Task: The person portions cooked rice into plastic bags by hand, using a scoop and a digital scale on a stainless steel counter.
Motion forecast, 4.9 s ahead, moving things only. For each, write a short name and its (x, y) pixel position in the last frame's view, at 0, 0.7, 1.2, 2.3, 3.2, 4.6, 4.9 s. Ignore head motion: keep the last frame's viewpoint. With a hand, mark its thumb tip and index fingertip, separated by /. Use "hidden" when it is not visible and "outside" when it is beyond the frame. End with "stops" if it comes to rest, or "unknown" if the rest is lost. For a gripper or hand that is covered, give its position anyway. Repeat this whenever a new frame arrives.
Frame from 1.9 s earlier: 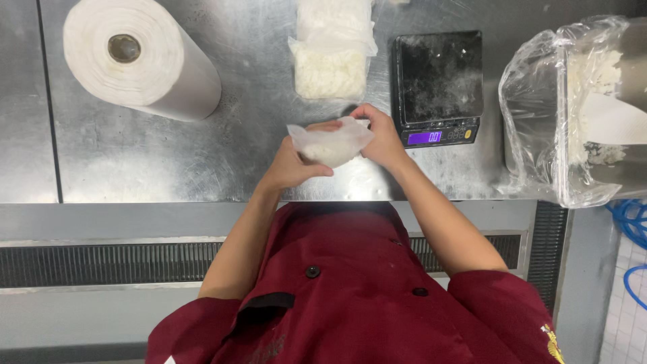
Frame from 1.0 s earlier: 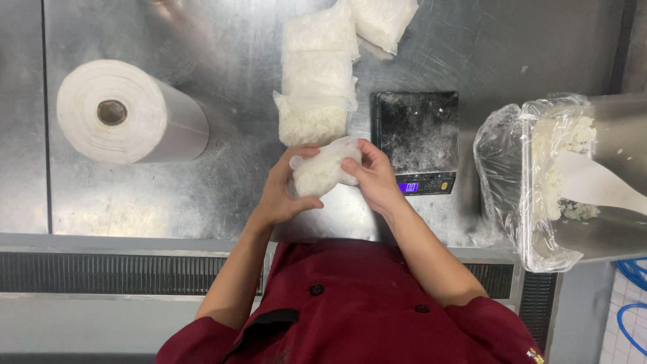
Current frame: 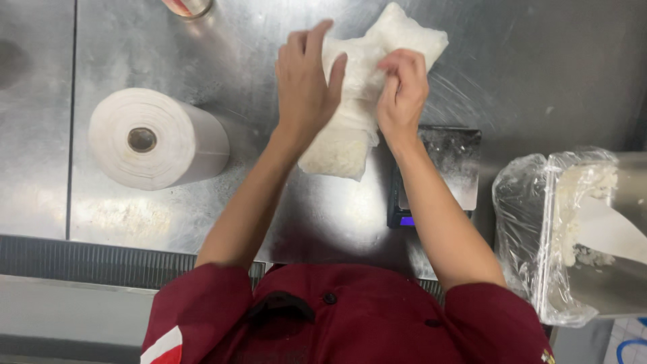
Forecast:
filled plastic bag of rice: (350, 67) (426, 108) stops
white roll of plastic bags: (157, 140) (155, 115) (200, 157) (229, 166) (242, 166) stops
thin translucent plastic bag: hidden (209, 124) (307, 188) (306, 181) (358, 286) outside outside
left hand: (340, 59)/(327, 24) (180, 116)/(131, 66) (241, 127)/(237, 129) (279, 153)/(266, 144) (351, 252)/(353, 247) outside outside
right hand: (394, 71)/(383, 67) (210, 134)/(206, 108) (340, 217)/(337, 216) (317, 178)/(321, 184) (379, 296)/(386, 289) outside outside

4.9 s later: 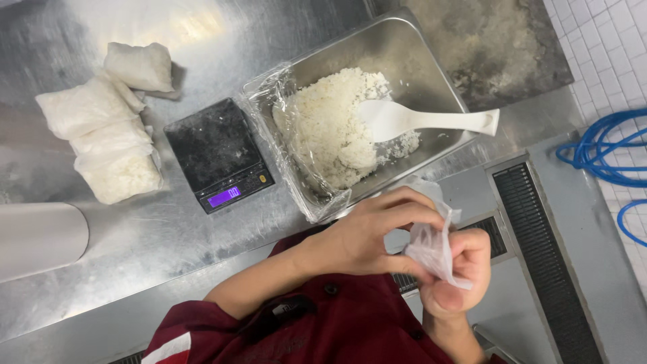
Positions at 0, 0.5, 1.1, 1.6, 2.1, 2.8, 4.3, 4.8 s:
thin translucent plastic bag: (433, 241) (385, 173) (415, 139) (407, 125) (417, 139) (385, 150) (334, 123) (334, 121)
white plastic rice paddle: (420, 120) (420, 120) (420, 120) (420, 120) (420, 120) (420, 120) (420, 106) (430, 104)
left hand: (426, 282)/(443, 231) (376, 159)/(382, 144) (383, 133)/(392, 128) (409, 155)/(398, 138) (407, 174)/(411, 155) (361, 167)/(374, 127) (308, 132)/(309, 96) (318, 125)/(312, 98)
right hand: (437, 297)/(447, 253) (479, 236)/(480, 213) (444, 151)/(436, 133) (433, 116)/(423, 111) (412, 111)/(421, 104) (416, 144)/(408, 104) (383, 138)/(373, 132) (473, 114)/(432, 104)

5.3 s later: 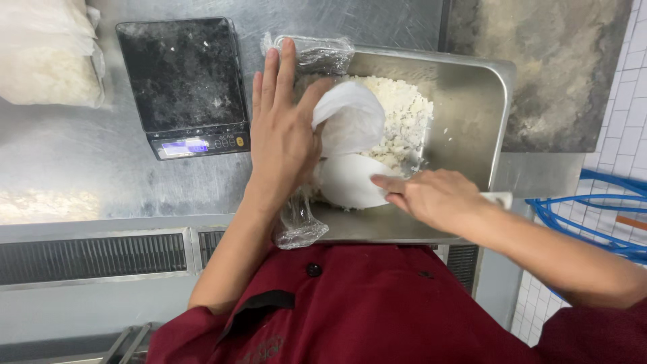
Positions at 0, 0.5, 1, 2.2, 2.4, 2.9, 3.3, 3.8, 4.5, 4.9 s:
thin translucent plastic bag: (350, 119) (355, 124) (353, 122) (354, 122) (353, 129) (348, 113) (353, 115) (355, 106) (353, 108) (333, 90)
white plastic rice paddle: (389, 187) (449, 170) (410, 165) (481, 164) (438, 169) (425, 166) (431, 155) (410, 152) (382, 177) (467, 152)
left hand: (317, 110)/(327, 79) (311, 110)/(326, 84) (309, 106)/(324, 84) (305, 116)/(327, 76) (310, 127)/(335, 83) (323, 100)/(331, 83) (321, 112)/(335, 89) (321, 96)/(334, 77) (317, 93)/(332, 80) (291, 89)/(308, 67)
right hand: (390, 200)/(378, 181) (438, 188)/(426, 144) (398, 171)/(392, 135) (473, 161)/(485, 167) (423, 164)/(432, 160) (426, 181)/(433, 169) (422, 153)/(433, 143) (386, 148)/(397, 140) (367, 176)/(383, 171) (453, 149)/(459, 152)

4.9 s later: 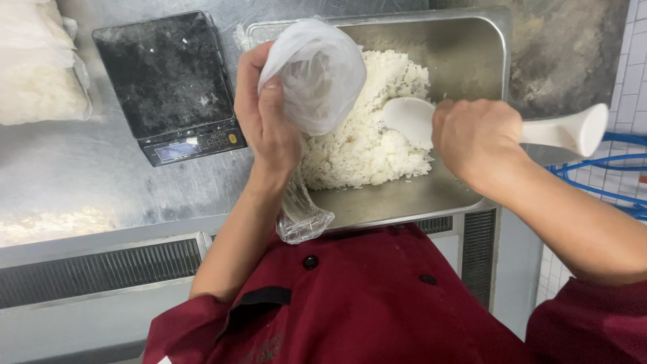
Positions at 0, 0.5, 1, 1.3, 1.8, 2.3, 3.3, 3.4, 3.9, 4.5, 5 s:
thin translucent plastic bag: (315, 76) (311, 68) (308, 47) (317, 38) (357, 57) (378, 126) (407, 136) (403, 136) (377, 85) (393, 99) (425, 94)
white plastic rice paddle: (465, 126) (381, 178) (391, 167) (404, 159) (465, 162) (459, 150) (537, 102) (528, 102) (510, 92) (505, 118) (532, 134)
left hand: (273, 80)/(288, 56) (273, 84)/(272, 55) (291, 92)/(261, 39) (307, 86)/(258, 18) (327, 102)/(321, 27) (342, 172)/(377, 89) (409, 179)/(389, 21) (414, 178)/(389, 23) (411, 116)/outside (370, 83)/outside (416, 90)/(425, 3)
right hand: (450, 124)/(457, 127) (371, 176)/(374, 171) (390, 168)/(371, 152) (410, 159)/(389, 150) (505, 176)/(463, 151) (468, 156)/(442, 147) (471, 120)/(453, 119) (457, 127)/(455, 132) (420, 114)/(428, 117) (467, 136)/(472, 115) (468, 142)/(471, 141)

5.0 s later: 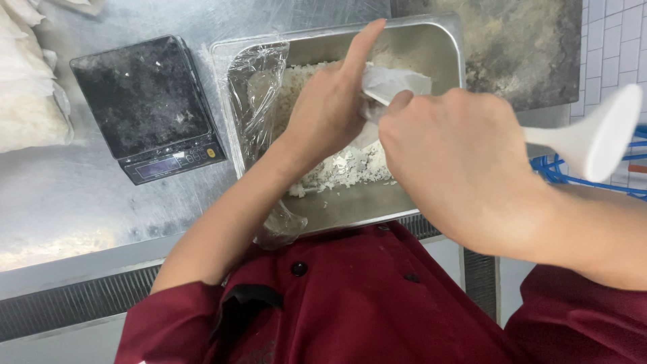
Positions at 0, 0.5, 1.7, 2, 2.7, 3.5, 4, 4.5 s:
thin translucent plastic bag: (389, 96) (395, 113) (324, 153) (342, 163) (340, 98) (346, 128) (366, 118) (314, 116)
white plastic rice paddle: (485, 126) (432, 122) (440, 132) (415, 163) (353, 161) (433, 169) (475, 179) (435, 139)
left hand: (382, 93)/(379, 12) (370, 101)/(379, 98) (308, 198)/(312, 158) (324, 157)/(337, 123) (308, 75)/(298, 65) (301, 148)/(333, 94) (342, 167)/(381, 68) (334, 192)/(343, 99)
right hand: (430, 139)/(432, 138) (495, 166)/(499, 149) (437, 139)/(439, 138) (413, 172)/(410, 169) (349, 166)/(347, 151) (450, 169)/(440, 163) (503, 184)/(488, 178) (453, 141)/(448, 138)

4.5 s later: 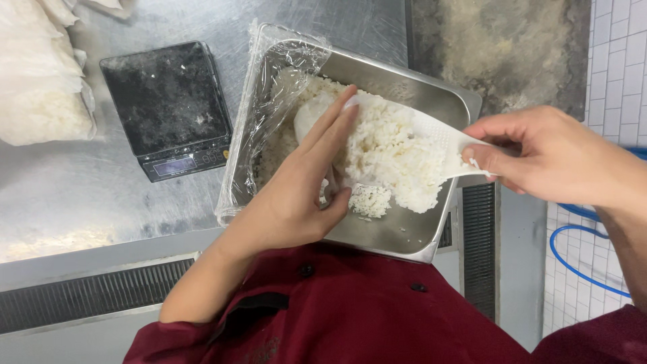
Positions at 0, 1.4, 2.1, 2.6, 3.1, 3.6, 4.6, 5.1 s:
thin translucent plastic bag: (329, 123) (353, 150) (350, 157) (347, 147) (361, 152) (373, 143) (369, 141) (369, 133)
white plastic rice paddle: (445, 152) (404, 119) (485, 71) (494, 104) (428, 137) (450, 109) stops
left hand: (344, 198)/(357, 109) (356, 195)/(319, 60) (342, 184)/(341, 78) (361, 170)/(328, 74) (338, 177)/(361, 86) (357, 195)/(397, 110) (330, 159)/(335, 138) (359, 136)/(336, 94)
right hand: (462, 154)/(457, 152) (432, 107)/(493, 115) (360, 92)/(373, 97) (505, 123)/(527, 126) (405, 149)/(399, 129) (404, 132)/(388, 121) (414, 114)/(395, 104) (413, 113)/(398, 120)

